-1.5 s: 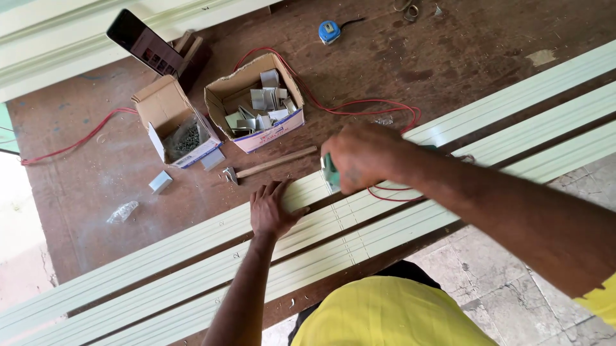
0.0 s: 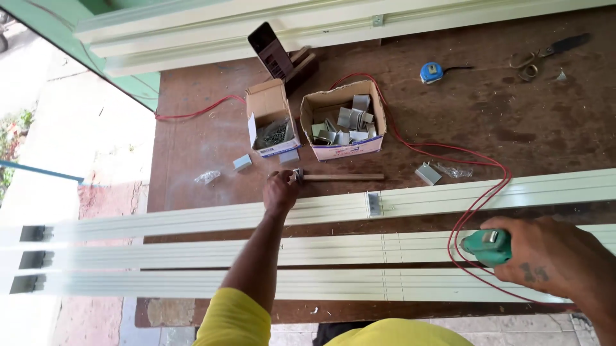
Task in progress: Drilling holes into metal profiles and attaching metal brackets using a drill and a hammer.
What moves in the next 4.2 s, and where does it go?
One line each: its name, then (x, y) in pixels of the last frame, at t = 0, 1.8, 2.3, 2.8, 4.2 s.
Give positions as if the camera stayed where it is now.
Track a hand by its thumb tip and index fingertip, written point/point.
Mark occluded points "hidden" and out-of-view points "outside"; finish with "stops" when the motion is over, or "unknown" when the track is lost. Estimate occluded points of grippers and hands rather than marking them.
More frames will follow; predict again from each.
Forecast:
green electric drill: (486, 246) (520, 316) (588, 306) outside (565, 319)
left hand: (294, 179)/(291, 171) (386, 244)/(397, 249) (369, 241)/(380, 247) (384, 236)/(393, 242) (441, 187)/(443, 191)
right hand: (502, 275)/(494, 232) outside/(544, 294) unknown

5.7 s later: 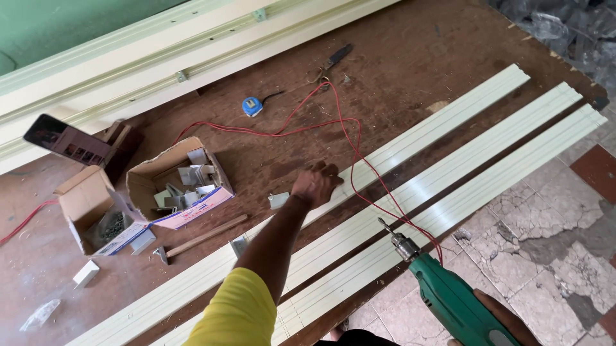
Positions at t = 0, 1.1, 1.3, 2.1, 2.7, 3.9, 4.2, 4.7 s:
green electric drill: (452, 300) (356, 284) (365, 282) (424, 264) (384, 267) (382, 288) (378, 288) (378, 293)
metal angle bracket: (278, 200) (278, 200) (278, 200) (273, 186) (223, 245) (111, 343) (205, 314) (193, 312)
clear plastic wrapper: (283, 208) (283, 208) (283, 208) (287, 178) (227, 213) hidden hidden hidden
small screw: hidden (254, 256) (259, 262) (334, 202) (284, 217) (278, 243) stops
left hand: (334, 186)/(341, 184) (235, 254)/(241, 251) (250, 255)/(254, 255) (265, 204)/(267, 199) (195, 241)/(217, 239) (99, 339)/(106, 340) (204, 325)/(203, 304) (178, 323)/(160, 310)
right hand: (484, 330)/(477, 294) (367, 309)/(364, 262) (376, 310)/(373, 258) (443, 284)/(446, 241) (387, 290)/(394, 245) (390, 319)/(389, 266) (387, 316)/(386, 266) (384, 322)/(384, 270)

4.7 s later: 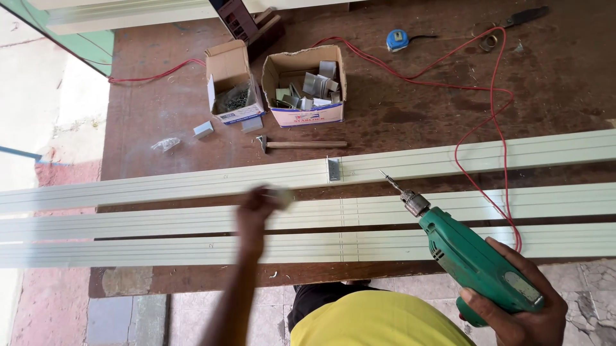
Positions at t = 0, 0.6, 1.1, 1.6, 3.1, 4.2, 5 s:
green electric drill: (474, 262) (476, 260) (473, 261) (470, 256) (400, 215) (397, 211) (390, 212)
metal angle bracket: (279, 198) (337, 201) (348, 212) stops
small screw: (384, 174) (390, 174) (383, 178) (379, 178) (338, 211) stops
left hand: (266, 201)/(256, 184) (333, 200)/(330, 187) (356, 218)/(341, 190) (350, 233)/(346, 186) (360, 228)/(348, 184) stops
right hand: (468, 289)/(490, 246) (474, 289)/(497, 245) (470, 292)/(488, 246) (469, 288)/(486, 242) (408, 242)/(402, 195) (406, 237)/(399, 190) (399, 238)/(389, 191)

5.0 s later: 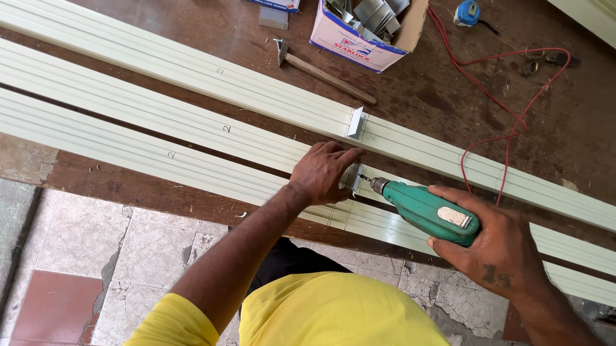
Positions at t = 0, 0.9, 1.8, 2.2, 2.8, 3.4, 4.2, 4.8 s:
green electric drill: (428, 211) (409, 182) (413, 191) (407, 192) (402, 174) (410, 170) (408, 170) (403, 167)
left hand: (350, 196)/(364, 149) (345, 196)/(363, 152) (348, 191)/(368, 149) (346, 192)/(367, 149) (346, 189)/(367, 145) (352, 183)/(375, 144) (354, 183)/(370, 143) (353, 185)/(364, 151)
right hand: (428, 241)/(437, 189) (429, 211)/(408, 164) (444, 215)/(401, 173) (442, 209)/(404, 177) (430, 198)/(410, 161) (436, 202)/(419, 158) (427, 202)/(413, 159) (423, 189)/(417, 156)

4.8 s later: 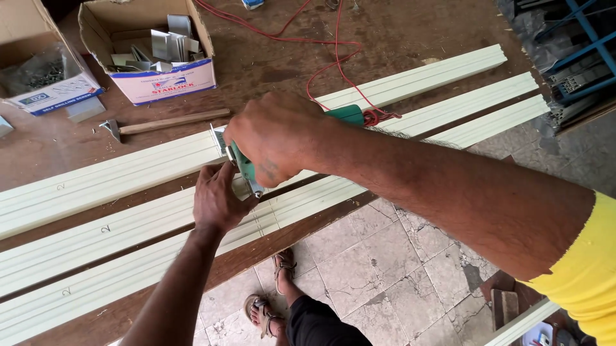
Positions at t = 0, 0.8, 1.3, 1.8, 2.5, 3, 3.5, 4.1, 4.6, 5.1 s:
green electric drill: (244, 165) (248, 165) (248, 162) (248, 166) (255, 166) (252, 166) (245, 167) (316, 146) (331, 178) (331, 180)
left hand: (255, 202)/(241, 170) (248, 202)/(233, 164) (246, 200)/(232, 159) (247, 207)/(231, 164) (250, 205)/(232, 164) (250, 205)/(232, 163) (249, 206)/(236, 165) (251, 219)/(239, 174) (251, 213)/(239, 176) (251, 212)/(238, 176)
right hand: (271, 169)/(251, 149) (274, 176)/(245, 158) (283, 170)/(241, 146) (282, 182)/(236, 158) (287, 177)/(248, 154) (287, 177)/(240, 156) (277, 178)/(231, 155) (347, 167)/(306, 137) (353, 207)/(334, 165) (350, 209)/(334, 168)

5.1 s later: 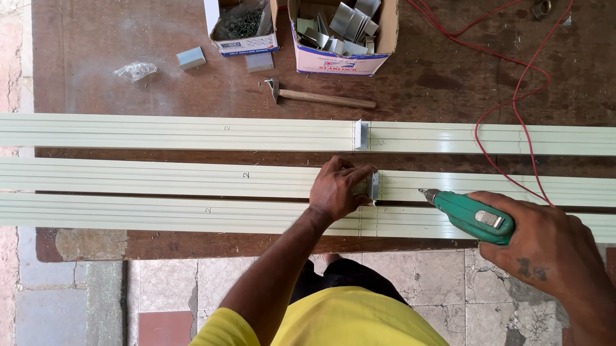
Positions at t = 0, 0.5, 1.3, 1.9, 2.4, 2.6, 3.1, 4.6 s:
green electric drill: (474, 216) (470, 215) (468, 215) (471, 215) (465, 212) (460, 210) (458, 205) (457, 279)
left hand: (371, 203)/(373, 167) (372, 203)/(373, 166) (369, 201)/(373, 166) (370, 206)/(373, 161) (365, 201)/(371, 164) (342, 170)/(348, 153) (259, 88)/(264, 81) (354, 176)/(367, 185)
right hand: (484, 257)/(482, 204) (483, 255)/(477, 200) (482, 253)/(474, 198) (487, 255)/(477, 199) (478, 250)/(477, 193) (476, 249)/(469, 193) (470, 243)/(472, 193) (452, 317)/(470, 261)

